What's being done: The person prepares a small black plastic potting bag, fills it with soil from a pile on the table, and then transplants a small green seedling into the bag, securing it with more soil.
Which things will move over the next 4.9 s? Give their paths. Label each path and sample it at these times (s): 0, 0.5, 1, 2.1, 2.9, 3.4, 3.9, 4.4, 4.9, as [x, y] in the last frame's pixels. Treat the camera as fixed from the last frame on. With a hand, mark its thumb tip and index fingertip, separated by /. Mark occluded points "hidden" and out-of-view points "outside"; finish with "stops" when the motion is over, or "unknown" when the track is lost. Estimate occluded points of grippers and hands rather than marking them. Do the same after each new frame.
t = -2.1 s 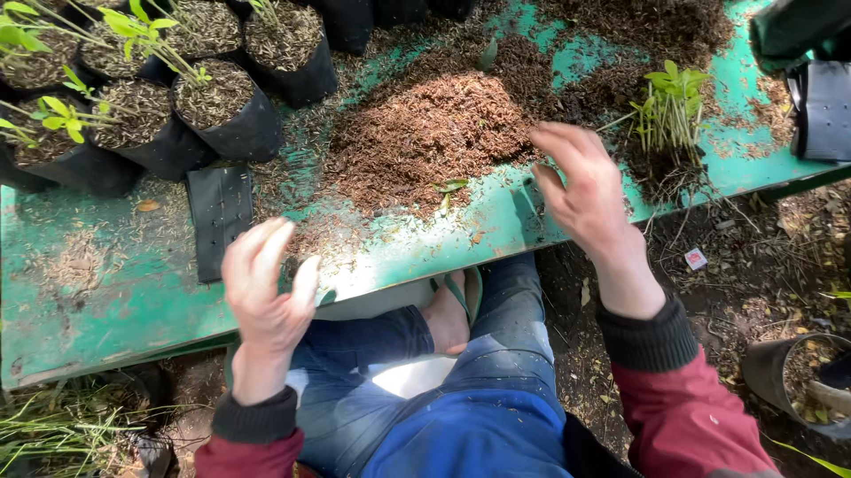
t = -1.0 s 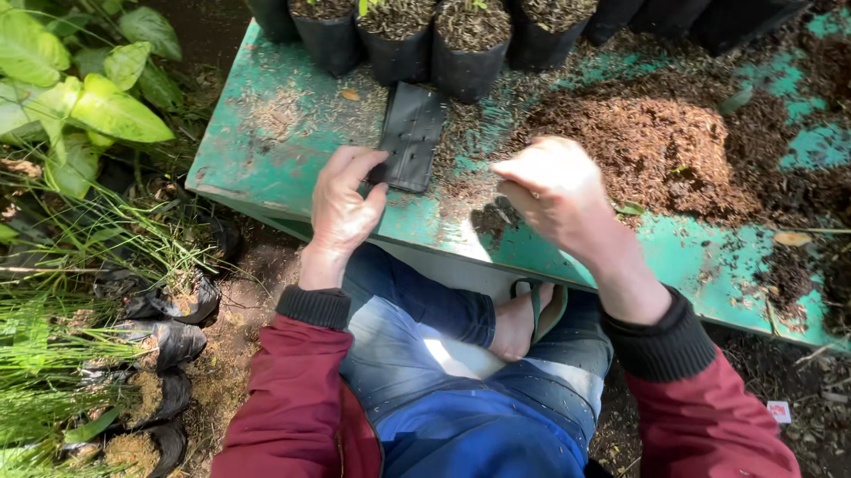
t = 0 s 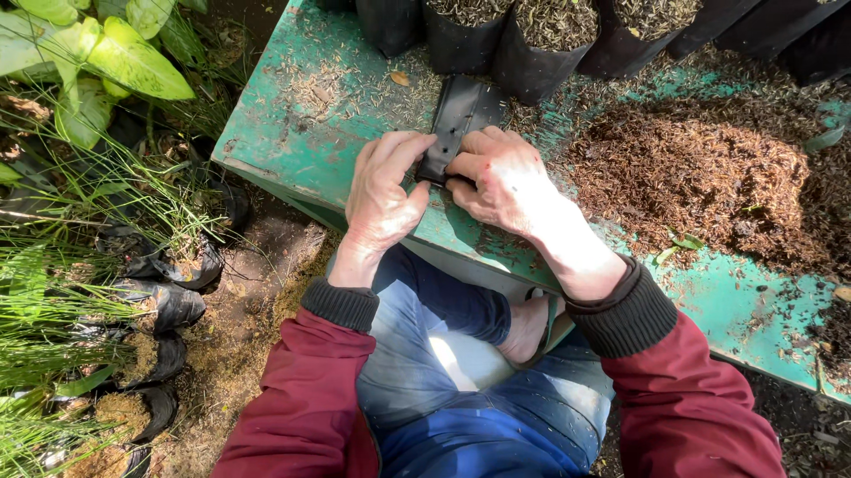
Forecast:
small black plastic potting bag: [459, 127] [460, 132] [461, 127] [665, 232] [693, 275] [717, 283] [727, 293] [736, 308] [742, 309]
left hand: [424, 186]/[432, 141] [439, 179]/[430, 141] [443, 180]/[435, 162] [578, 229]/[602, 210] [653, 276]/[657, 280] [689, 305]/[684, 301] [712, 320]/[707, 322] [728, 339]/[717, 321] [692, 310]/[714, 286]
right hand: [452, 182]/[455, 176] [475, 149]/[478, 164] [464, 151]/[462, 150] [772, 239]/[753, 233] [780, 260]/[796, 249] [714, 328]/[729, 323] [733, 339]/[739, 332] [757, 344]/[757, 342] [786, 357]/[783, 357]

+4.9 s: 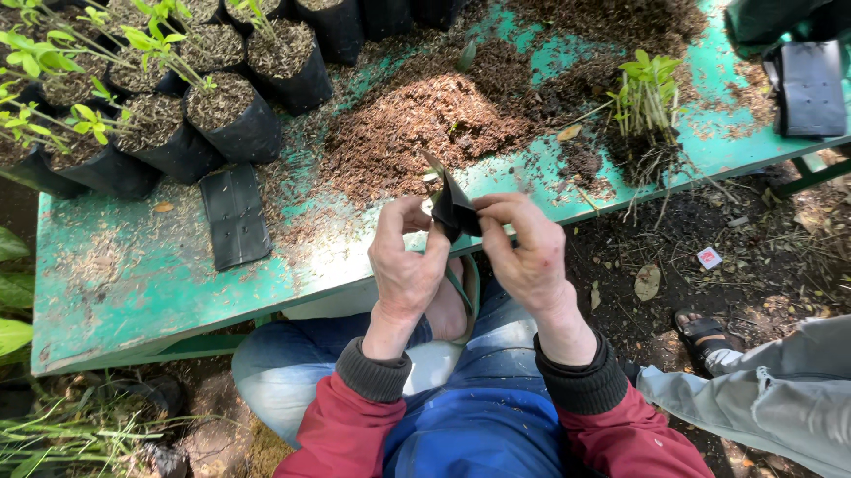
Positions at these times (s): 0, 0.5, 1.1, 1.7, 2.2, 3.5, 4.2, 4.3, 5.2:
small black plastic potting bag: [451, 202] [465, 213] [447, 205] [452, 225] [456, 223] [475, 214] [468, 211] [475, 213] [490, 211]
left hand: [432, 225]/[421, 201] [434, 229]/[451, 195] [460, 239]/[464, 229] [462, 267]/[476, 251] [446, 247]/[434, 205] [441, 234]/[444, 197] [454, 225]/[453, 199] [476, 231]/[473, 215] [514, 271]/[521, 244]
right hand: [484, 214]/[480, 216] [510, 210]/[503, 205] [476, 224]/[467, 228] [476, 221]/[475, 221] [476, 228]/[476, 239] [498, 224]/[504, 222] [495, 262]/[464, 241] [499, 260]/[472, 247] [496, 256]/[490, 247]

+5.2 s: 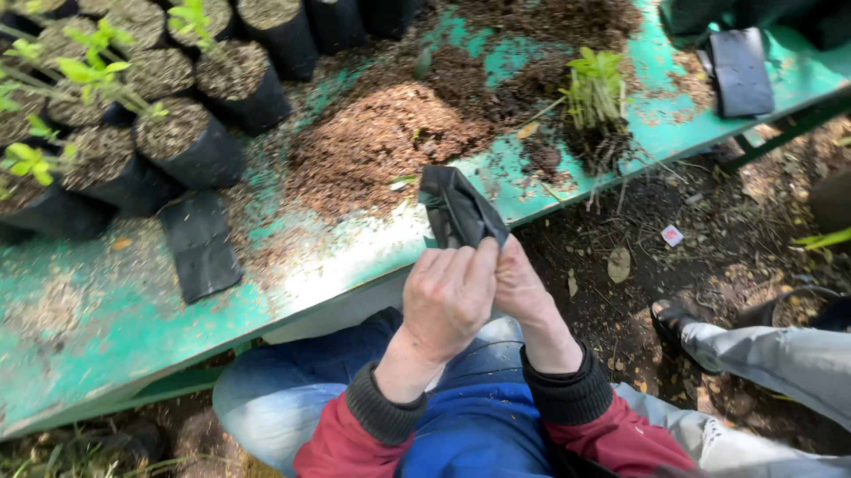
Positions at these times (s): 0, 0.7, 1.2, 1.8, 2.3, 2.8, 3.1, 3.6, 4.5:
small black plastic potting bag: [460, 210] [503, 223] [498, 220] [523, 234] [526, 225] [519, 219] [512, 231] [513, 244] [526, 238]
left hand: [489, 265]/[493, 239] [451, 210]/[445, 204] [440, 211]/[440, 213] [477, 218]/[469, 216] [471, 206]/[471, 210] [451, 210]/[451, 219] [442, 216]/[441, 223] [438, 224]/[438, 228] [438, 224]/[441, 205]
right hand: [471, 253]/[464, 245] [497, 255]/[499, 230] [477, 270]/[482, 215] [513, 256]/[513, 229] [599, 255]/[591, 248] [577, 252]/[568, 247] [564, 226]/[578, 209] [570, 227]/[568, 226] [541, 265]/[541, 253]

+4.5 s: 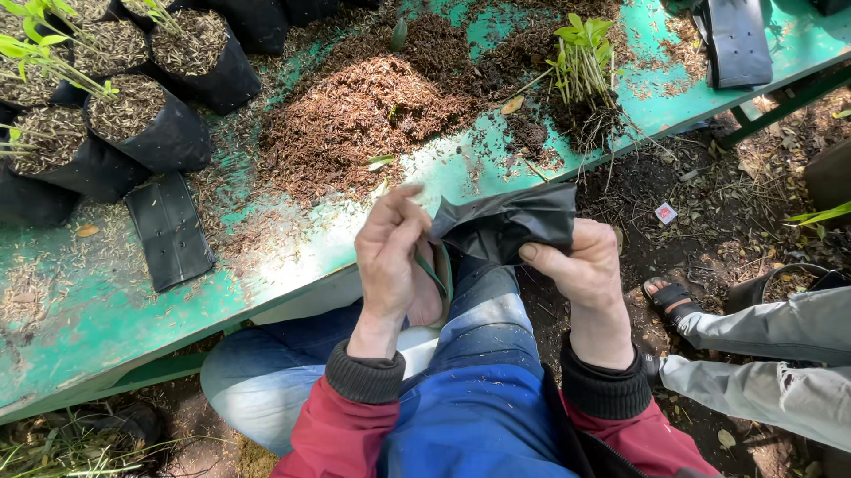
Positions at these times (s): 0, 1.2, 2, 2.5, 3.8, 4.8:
small black plastic potting bag: [508, 223] [495, 237] [497, 238] [504, 235] [509, 217] [488, 236]
left hand: [416, 210]/[418, 190] [449, 229]/[445, 229] [426, 231]/[427, 227] [439, 242]/[434, 224] [441, 230]/[432, 208] [426, 237]/[425, 229]
right hand: [523, 251]/[524, 238] [472, 277]/[474, 232] [496, 322]/[496, 258] [520, 250]/[519, 225] [510, 235]/[516, 184] [534, 250]/[512, 230]

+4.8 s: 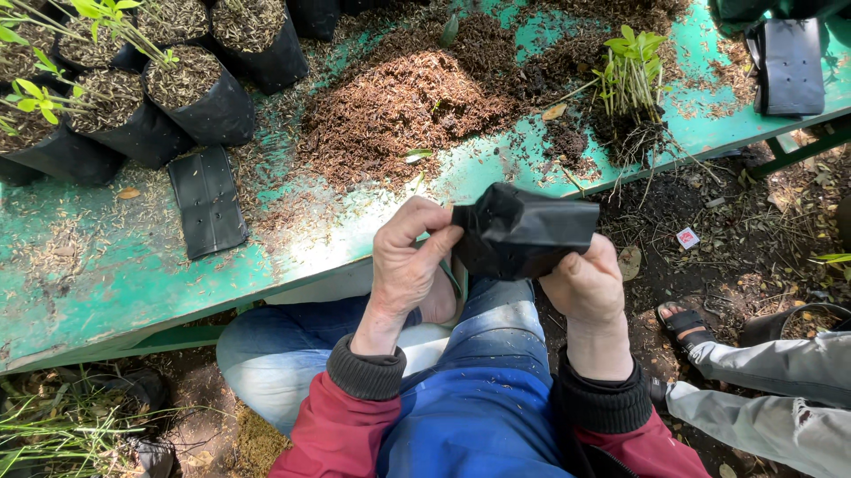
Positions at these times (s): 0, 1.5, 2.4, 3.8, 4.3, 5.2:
small black plastic potting bag: [523, 234] [365, 184] [361, 194] [375, 179] [414, 152] [402, 166]
left hand: [461, 228]/[460, 220] [331, 168]/[328, 151] [316, 188]/[323, 147] [337, 158]/[340, 134] [376, 125]/[376, 93] [357, 133]/[368, 108]
right hand: [567, 253]/[546, 231] [396, 186]/[397, 203] [393, 130]/[388, 114] [435, 102]/[427, 86] outside [365, 126]/[359, 78]

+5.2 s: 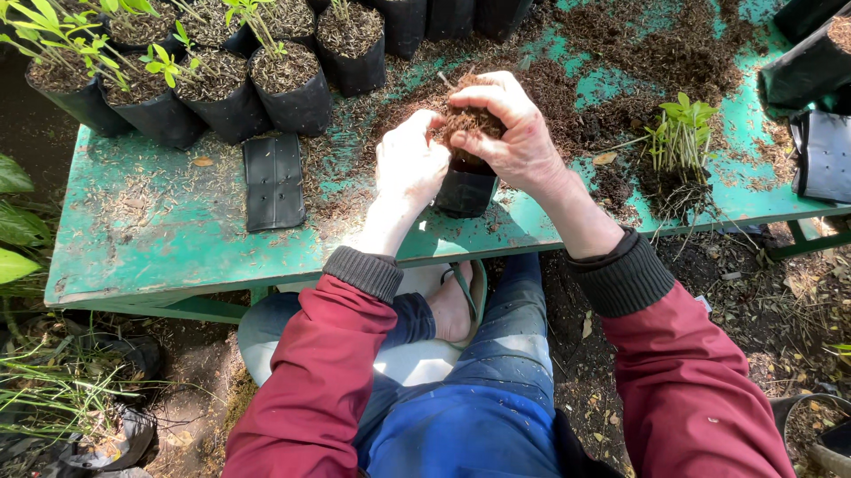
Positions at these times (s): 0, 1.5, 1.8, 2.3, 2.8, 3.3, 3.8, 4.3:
left hand: [432, 146]/[444, 126] [423, 165]/[443, 136] [440, 144]/[442, 125] stops
right hand: [452, 139]/[453, 98] [500, 102]/[509, 82] [511, 165]/[516, 83] [496, 162]/[512, 104] [518, 160]/[494, 132] [523, 140]/[513, 117] [496, 164]/[466, 144] [477, 160]/[458, 163]

